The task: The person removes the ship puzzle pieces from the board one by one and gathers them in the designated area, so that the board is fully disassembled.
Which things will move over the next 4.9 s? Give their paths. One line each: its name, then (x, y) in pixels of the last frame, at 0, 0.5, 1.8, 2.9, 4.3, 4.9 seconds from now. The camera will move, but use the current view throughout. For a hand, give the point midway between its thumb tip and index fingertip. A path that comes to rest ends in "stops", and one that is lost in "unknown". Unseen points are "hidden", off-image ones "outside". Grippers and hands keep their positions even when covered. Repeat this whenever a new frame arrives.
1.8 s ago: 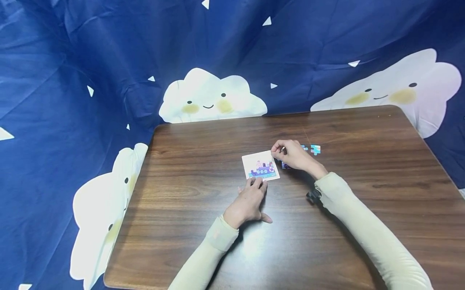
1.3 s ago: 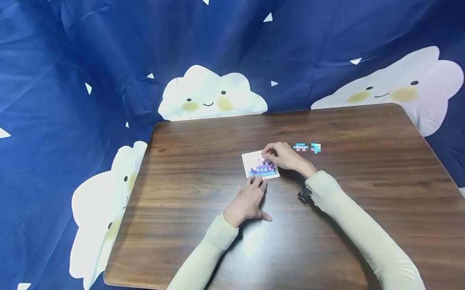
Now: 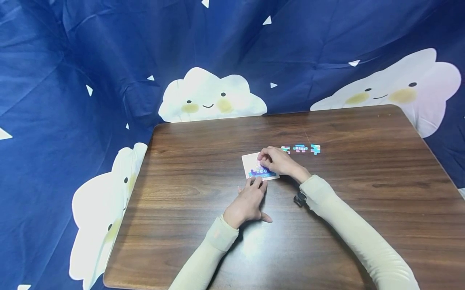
pink and purple cross-shaped puzzle piece: (261, 165) (261, 165) (265, 163) (290, 157) (302, 162) (302, 161)
right hand: (265, 161) (265, 161) (271, 156) (298, 154) (308, 158) (296, 151)

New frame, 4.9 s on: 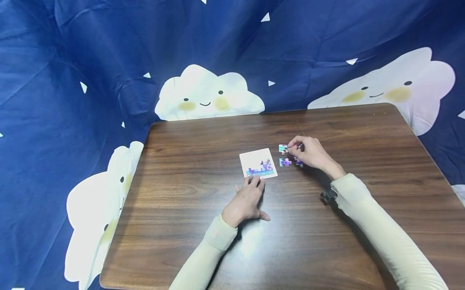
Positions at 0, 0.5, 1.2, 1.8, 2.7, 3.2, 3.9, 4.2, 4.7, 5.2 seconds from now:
purple and pink edge puzzle piece: (267, 163) (267, 163) (267, 163) (267, 163) (266, 162) (266, 163) (267, 162) (268, 162) (272, 159) (293, 154)
right hand: (294, 149) (277, 154) (270, 159) (267, 161) (271, 157) (271, 160) (272, 163) (273, 164) (276, 160) (298, 154)

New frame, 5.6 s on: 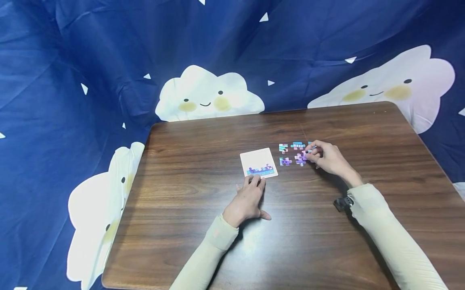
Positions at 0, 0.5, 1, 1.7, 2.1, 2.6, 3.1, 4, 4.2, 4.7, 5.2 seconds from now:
right hand: (311, 153) (319, 157) (319, 157) (315, 155) (298, 155) (268, 159) (260, 161) stops

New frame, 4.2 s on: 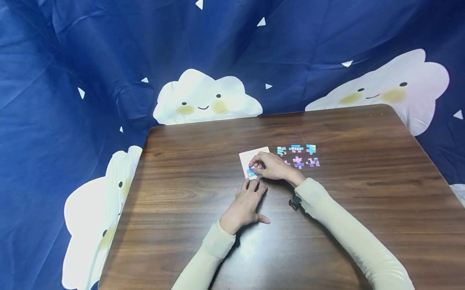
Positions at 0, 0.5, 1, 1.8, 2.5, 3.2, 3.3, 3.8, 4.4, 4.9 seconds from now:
blue corner puzzle piece with ship tip: (252, 172) (254, 171) (253, 171) (263, 166) (284, 175) (284, 178) stops
right hand: (259, 169) (259, 168) (258, 167) (269, 162) (289, 170) (289, 173) (289, 173) (289, 173) (287, 170) (279, 163)

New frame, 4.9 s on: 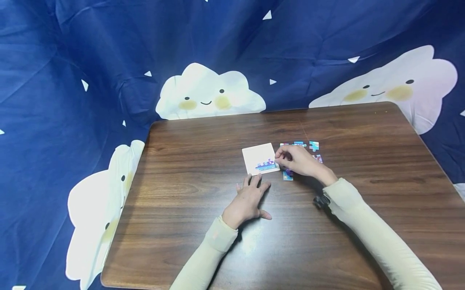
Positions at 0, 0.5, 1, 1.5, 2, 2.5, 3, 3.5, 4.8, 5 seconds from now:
blue puzzle piece with ship hull: (262, 166) (262, 166) (262, 166) (262, 166) (263, 166) (262, 166) (262, 166) (262, 167) (288, 165) (295, 168)
right hand: (282, 160) (273, 158) (269, 159) (269, 161) (269, 162) (269, 162) (270, 162) (271, 163) (297, 162) (303, 165)

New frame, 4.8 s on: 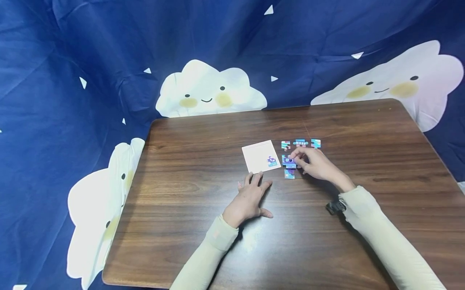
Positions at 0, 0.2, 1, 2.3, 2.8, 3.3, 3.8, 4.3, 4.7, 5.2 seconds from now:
blue puzzle piece with ship hull: (290, 164) (297, 166) (306, 172) (306, 173) (306, 173) (306, 173) hidden hidden hidden hidden
right hand: (298, 160) (305, 163) (313, 170) (309, 156) (293, 149) (280, 154) stops

